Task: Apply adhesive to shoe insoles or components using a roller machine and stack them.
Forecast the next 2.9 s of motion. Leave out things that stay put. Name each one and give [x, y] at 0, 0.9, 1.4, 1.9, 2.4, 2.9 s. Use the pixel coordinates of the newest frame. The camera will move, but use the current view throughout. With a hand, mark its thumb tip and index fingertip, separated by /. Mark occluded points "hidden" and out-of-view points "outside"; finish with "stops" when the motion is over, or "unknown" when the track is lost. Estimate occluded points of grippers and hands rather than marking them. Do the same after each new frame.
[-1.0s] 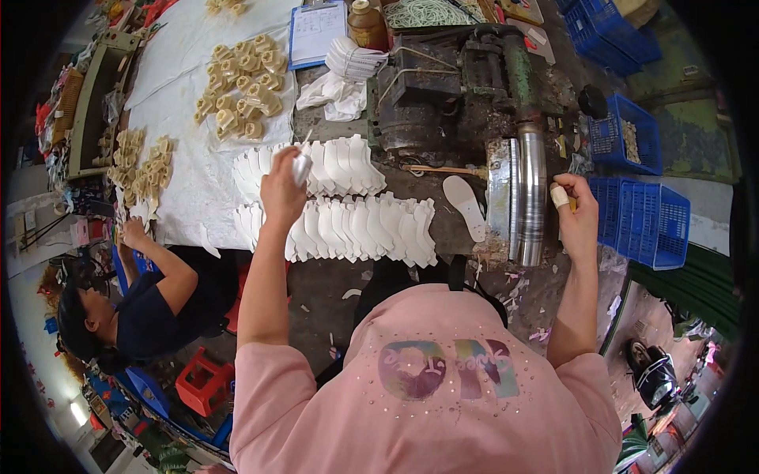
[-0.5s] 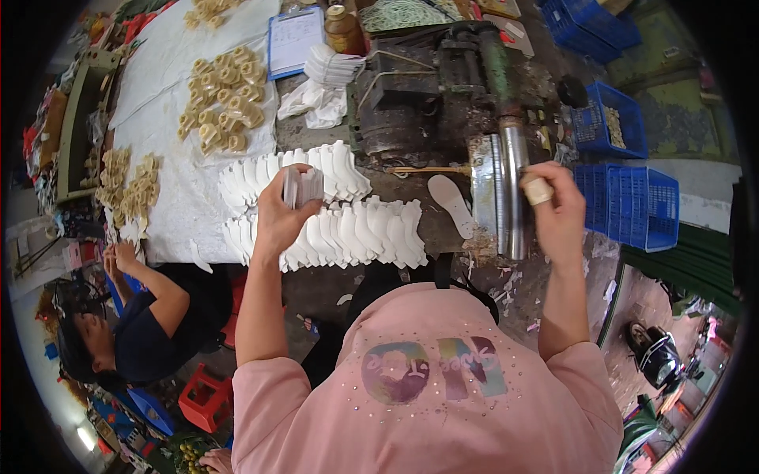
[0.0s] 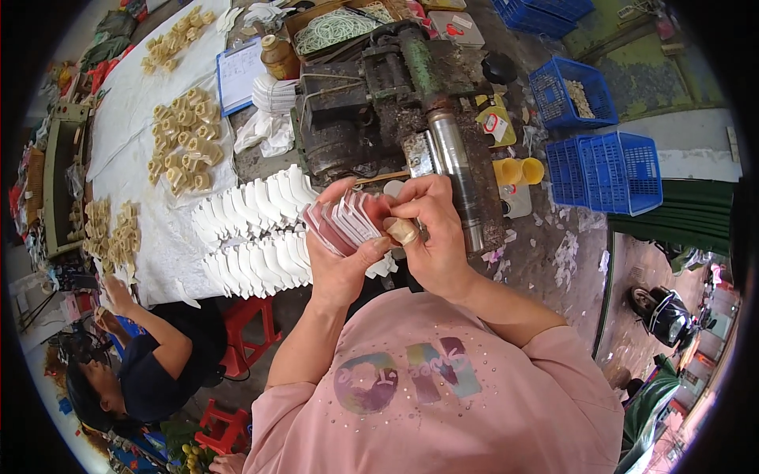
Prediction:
stack of pink and white shoe pieces: [342, 223] [431, 221] [238, 211] [258, 217] [333, 213] [344, 209]
single pink and white shoe piece: [378, 210] [480, 191] hidden hidden hidden hidden
left hand: [388, 242]/[351, 183] [422, 247]/[432, 196] [240, 225]/[232, 201] [267, 236]/[258, 214] [375, 233]/[337, 176] [386, 222]/[353, 179]
right hand: [389, 221]/[398, 217] [486, 170]/[485, 160] [493, 162]/[490, 147] [488, 165]/[486, 151] [376, 222]/[381, 210] [388, 210]/[390, 198]

